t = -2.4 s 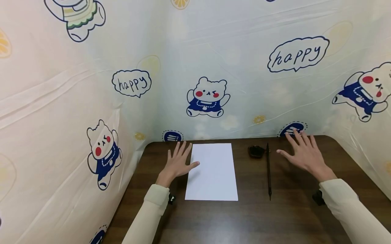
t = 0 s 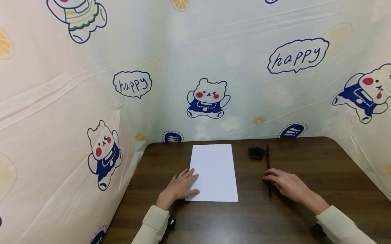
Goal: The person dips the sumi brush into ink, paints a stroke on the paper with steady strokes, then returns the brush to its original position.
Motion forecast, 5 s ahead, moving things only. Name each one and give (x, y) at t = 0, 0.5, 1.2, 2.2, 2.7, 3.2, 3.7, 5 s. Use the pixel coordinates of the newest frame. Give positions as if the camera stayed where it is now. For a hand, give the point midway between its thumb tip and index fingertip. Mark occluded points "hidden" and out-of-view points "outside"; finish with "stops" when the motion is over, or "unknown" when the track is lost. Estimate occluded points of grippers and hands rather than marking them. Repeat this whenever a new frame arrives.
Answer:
dark sumi brush: (269, 172) (269, 172) (268, 171) (268, 171) (267, 170) (268, 164) (270, 157) (274, 147)
right hand: (263, 182) (263, 183) (263, 182) (262, 180) (262, 177) (263, 171) (264, 163) (266, 149)

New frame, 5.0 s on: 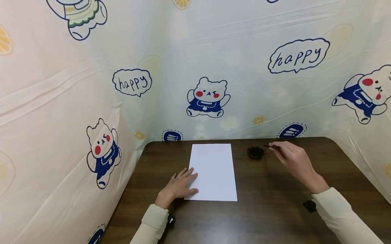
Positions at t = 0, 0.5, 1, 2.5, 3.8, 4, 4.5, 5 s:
right hand: (266, 149) (266, 144) (268, 143) (269, 142) (268, 143) (268, 143) (271, 142) (276, 145)

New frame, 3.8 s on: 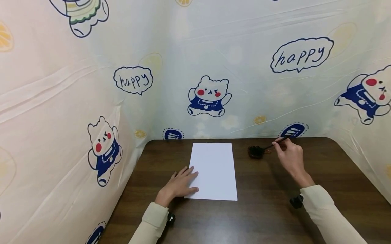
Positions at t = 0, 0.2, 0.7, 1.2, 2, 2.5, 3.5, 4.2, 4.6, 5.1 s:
dark sumi brush: (275, 143) (275, 143) (278, 143) (281, 146) (284, 147) (289, 144) (289, 146) (291, 144) (287, 146) (292, 147)
right hand: (269, 143) (269, 143) (273, 142) (278, 145) (282, 145) (285, 142) (287, 143) (289, 141) (286, 143) (291, 144)

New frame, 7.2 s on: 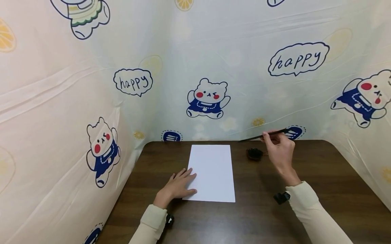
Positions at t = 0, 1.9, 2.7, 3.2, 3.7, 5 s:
dark sumi brush: (263, 136) (236, 135) (227, 138) (222, 140) (215, 143) (212, 148)
right hand: (259, 133) (231, 133) (222, 136) (216, 138) (209, 141) (206, 146)

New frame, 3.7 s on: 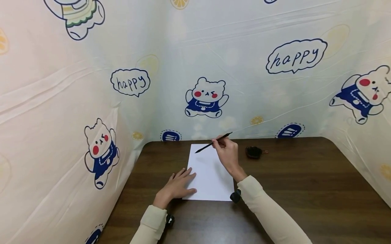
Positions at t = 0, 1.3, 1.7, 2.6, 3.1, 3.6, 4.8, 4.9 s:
dark sumi brush: (214, 142) (211, 147) (211, 149) (211, 152) (213, 152) (216, 152) (225, 152) (226, 152)
right hand: (208, 140) (205, 145) (205, 147) (205, 149) (207, 150) (211, 149) (220, 149) (220, 149)

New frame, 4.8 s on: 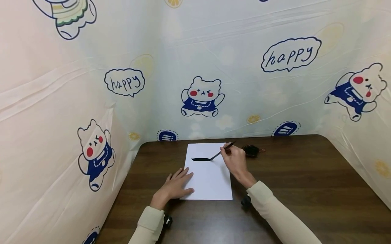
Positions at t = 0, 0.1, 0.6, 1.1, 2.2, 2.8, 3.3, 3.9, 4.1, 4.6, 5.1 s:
dark sumi brush: (222, 151) (222, 151) (228, 151) (233, 151) (237, 151) (238, 151) (239, 151) (242, 151) (244, 149) (252, 145) (263, 142)
right hand: (216, 149) (217, 149) (223, 149) (226, 149) (232, 149) (233, 149) (234, 148) (237, 148) (239, 147) (246, 143) (259, 139)

